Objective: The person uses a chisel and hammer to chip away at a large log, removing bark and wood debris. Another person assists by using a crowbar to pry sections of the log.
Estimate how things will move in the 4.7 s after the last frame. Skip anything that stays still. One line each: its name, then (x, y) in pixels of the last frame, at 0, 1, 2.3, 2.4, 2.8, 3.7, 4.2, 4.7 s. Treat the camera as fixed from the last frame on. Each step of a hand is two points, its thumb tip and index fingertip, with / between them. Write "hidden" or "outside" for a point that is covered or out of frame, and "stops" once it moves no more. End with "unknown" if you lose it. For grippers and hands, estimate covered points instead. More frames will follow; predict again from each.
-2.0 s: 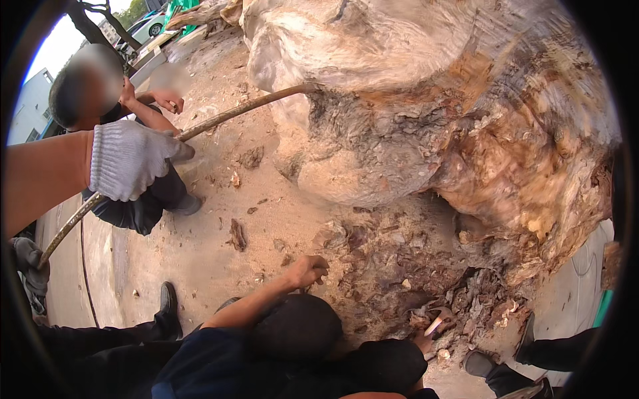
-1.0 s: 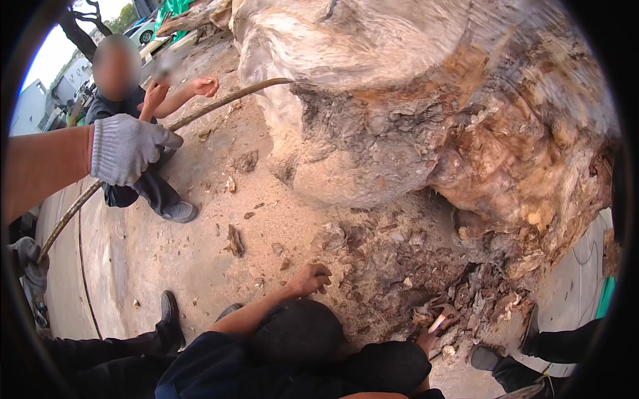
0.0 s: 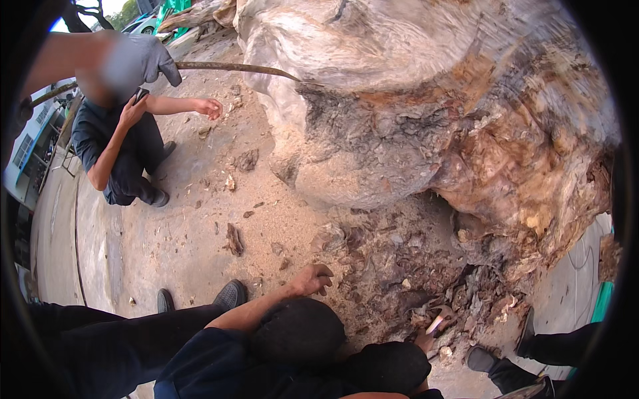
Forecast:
left hand: (328, 281)/(332, 276) (326, 285)/(332, 279) (356, 282)/(369, 274) (355, 283)/(368, 275) (357, 283)/(369, 275) (356, 281)/(368, 271) (352, 281)/(367, 270) (354, 274)/(365, 267)

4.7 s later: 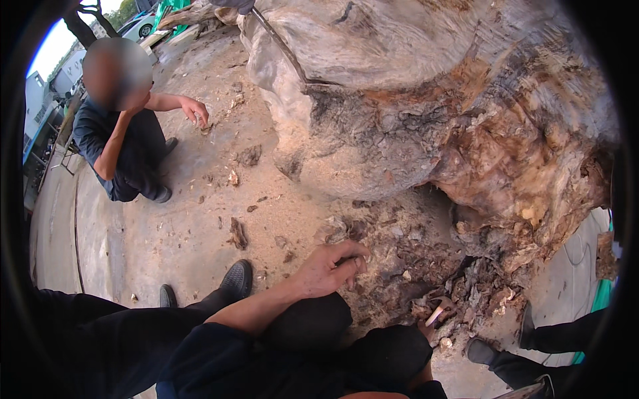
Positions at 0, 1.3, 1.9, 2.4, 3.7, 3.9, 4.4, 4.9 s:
claw hammer with orange and black handle: (434, 316) (433, 235) (349, 133) (319, 115) (306, 121) stops
left hand: (357, 262)/(367, 255) (368, 269)/(377, 248) (346, 182)/(341, 168) (319, 151)/(317, 148) (315, 159)/(313, 167) (314, 153)/(314, 164) (312, 147)/(315, 160) (325, 167)/(322, 167)
right hand: (418, 321)/(424, 321) (423, 253)/(427, 240) (334, 155)/(332, 150) (314, 134)/(313, 128) (299, 128)/(308, 134) (299, 132)/(306, 139) (301, 130)/(306, 144) (304, 135)/(307, 153)

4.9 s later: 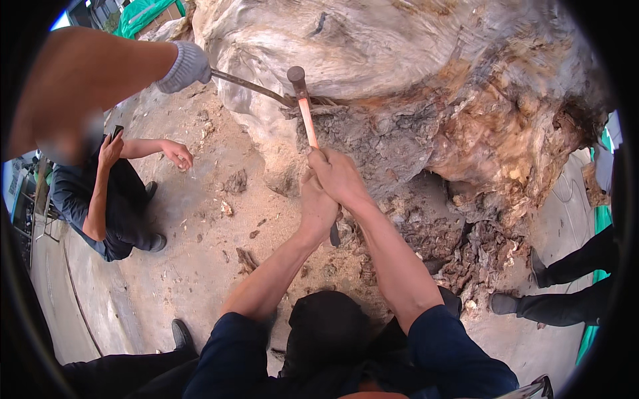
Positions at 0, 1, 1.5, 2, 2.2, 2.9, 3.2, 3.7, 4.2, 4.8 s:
claw hammer with orange and black handle: (313, 142) (425, 216) (450, 215) (421, 209) (413, 205) (369, 191) (350, 197) (339, 191) (329, 159) (342, 152)
rough grey bark chunk: hidden (330, 163) (323, 202) (294, 264) stops
left hand: (338, 179)/(335, 180) (325, 147)/(324, 150) (323, 206)/(325, 194) (346, 232)/(350, 219) (365, 252)/(372, 232) (362, 241)/(359, 231) (347, 242)/(345, 225) (349, 232)/(349, 226) (346, 198)/(350, 200) (370, 193)/(370, 192)
right hand: (314, 153)/(316, 168) (413, 235)/(418, 231) (431, 223)/(431, 229) (401, 217)/(402, 220) (394, 212)/(394, 216) (348, 201)/(348, 209) (333, 213)/(338, 213) (326, 225)/(332, 222) (330, 197)/(340, 191) (347, 185)/(355, 181)

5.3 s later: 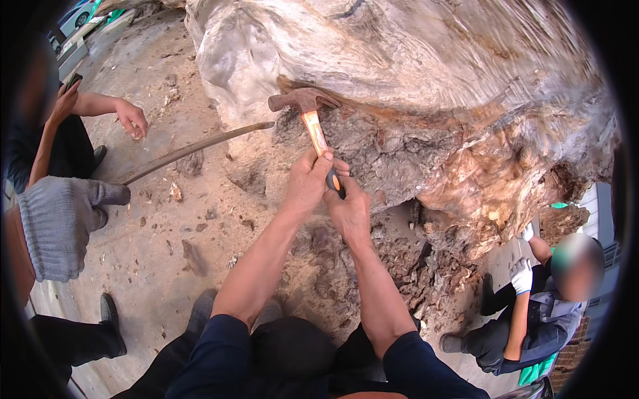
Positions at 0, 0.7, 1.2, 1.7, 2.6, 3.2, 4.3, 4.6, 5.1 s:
claw hammer with orange and black handle: (321, 147) (323, 154) (314, 176) (416, 225) (352, 223) (415, 175) (408, 212) (378, 208) (290, 188)
left hand: (328, 152)/(332, 153) (332, 155)/(335, 162) (318, 182)/(320, 190) (343, 204)/(346, 191) (340, 234)/(349, 233) (378, 210)/(374, 194) (335, 222)/(333, 211) (318, 230)/(322, 222) (313, 205)/(319, 205)
right hand: (328, 187)/(335, 181) (337, 227)/(352, 218) (297, 256)/(309, 262) (367, 258)/(370, 263) (334, 269)/(344, 268) (379, 220)/(381, 223) (368, 250)/(372, 254) (350, 255)/(357, 257) (312, 241)/(319, 234)

